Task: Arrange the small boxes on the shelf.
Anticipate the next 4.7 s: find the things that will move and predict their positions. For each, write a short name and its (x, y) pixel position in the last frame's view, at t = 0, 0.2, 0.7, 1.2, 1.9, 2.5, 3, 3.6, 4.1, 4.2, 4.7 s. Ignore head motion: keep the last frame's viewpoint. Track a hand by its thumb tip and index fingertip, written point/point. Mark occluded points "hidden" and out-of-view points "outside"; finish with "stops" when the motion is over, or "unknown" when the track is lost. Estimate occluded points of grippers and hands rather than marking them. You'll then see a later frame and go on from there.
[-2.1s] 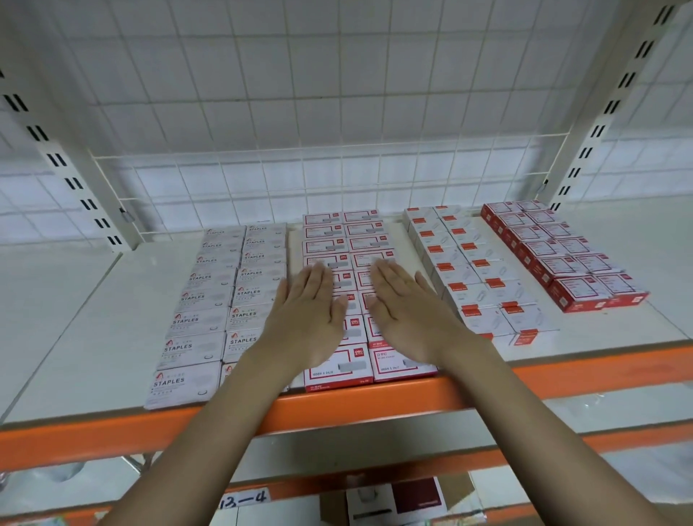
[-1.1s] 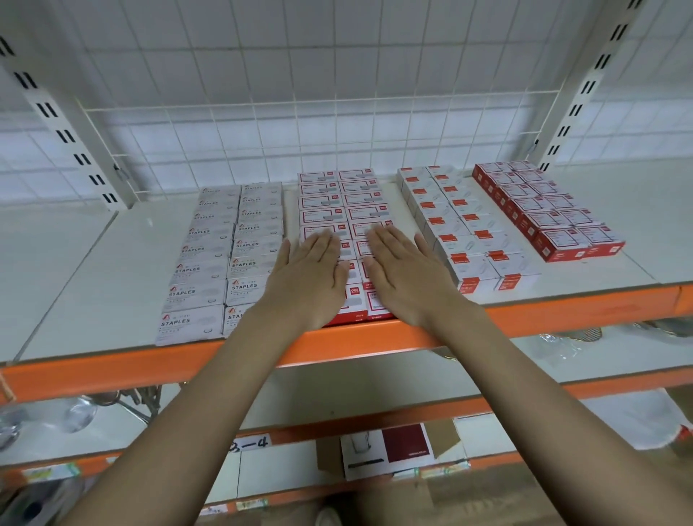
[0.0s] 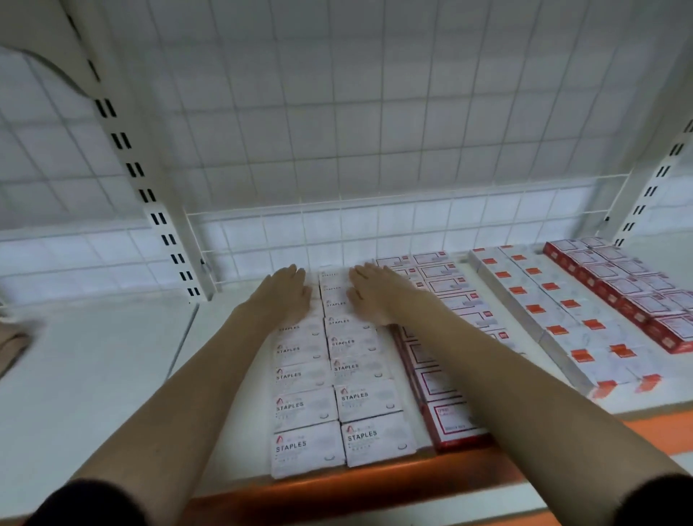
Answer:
left hand: (305, 285)/(295, 278) (309, 283)/(300, 283) (314, 288)/(306, 270) (307, 305)/(293, 285) (314, 322)/(298, 295) (308, 323)/(298, 299) (310, 341)/(298, 313) (312, 353)/(296, 317) (316, 365)/(304, 328) (315, 366)/(304, 327) (315, 386)/(304, 339)
right hand: (350, 289)/(352, 267) (342, 288)/(347, 267) (334, 287)/(340, 266) (327, 300)/(339, 282) (332, 318)/(342, 288) (335, 319)/(349, 294) (327, 335)/(351, 307) (333, 351)/(351, 312) (329, 358)/(343, 320) (330, 357)/(342, 320) (335, 380)/(342, 333)

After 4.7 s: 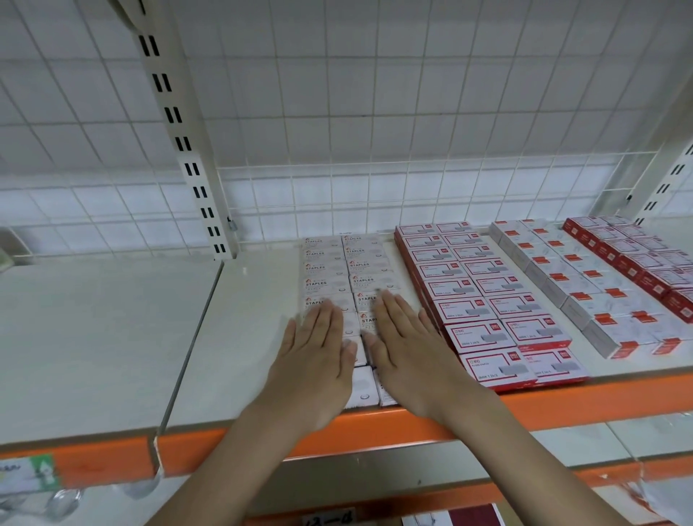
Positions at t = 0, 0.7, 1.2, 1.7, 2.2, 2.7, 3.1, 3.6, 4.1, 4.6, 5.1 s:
red and white staple box: (497, 368) (497, 368) (497, 368) (503, 369) (504, 372) (508, 371) (496, 376) (517, 371) stops
red and white staple box: (478, 335) (478, 335) (478, 335) (479, 337) (480, 339) (480, 338) (470, 344) (505, 336) stops
left hand: (350, 335)/(337, 293) (346, 336)/(337, 294) (349, 334)/(340, 297) (350, 331)/(340, 296) (347, 329)/(334, 293) (348, 317)/(335, 285) (405, 308)/(389, 270) (498, 323)/(465, 282) (496, 321)/(466, 282) (500, 324)/(470, 289) (503, 326)/(473, 290)
right hand: (369, 331)/(374, 289) (372, 325)/(378, 284) (370, 327)/(375, 286) (369, 325)/(374, 288) (364, 331)/(366, 294) (364, 317)/(366, 286) (432, 282)/(430, 250) (526, 319)/(512, 280) (521, 323)/(508, 282) stops

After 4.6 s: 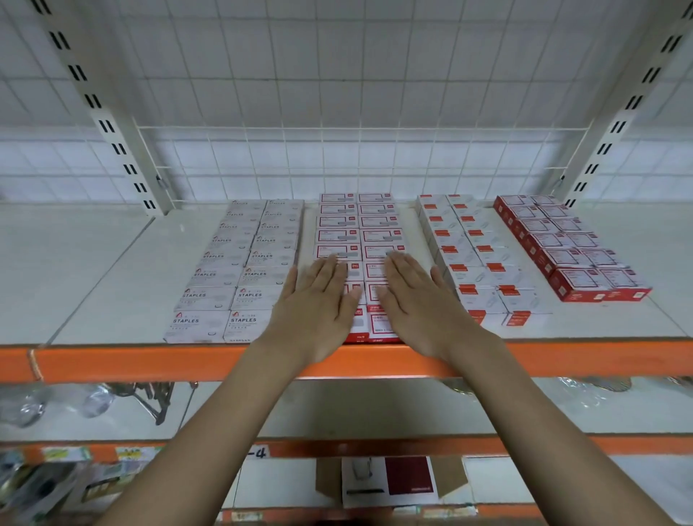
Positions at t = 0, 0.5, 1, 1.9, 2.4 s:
red and white staple box: (355, 326) (355, 324) (337, 324) stops
left hand: (355, 283)/(345, 252) (359, 286)/(350, 253) (350, 263)/(331, 237) (512, 219)/(485, 175) (593, 319)/(553, 296)
right hand: (378, 287)/(384, 249) (376, 287)/(381, 250) (372, 263)/(383, 234) (565, 228)/(563, 179) (681, 296)/(655, 255)

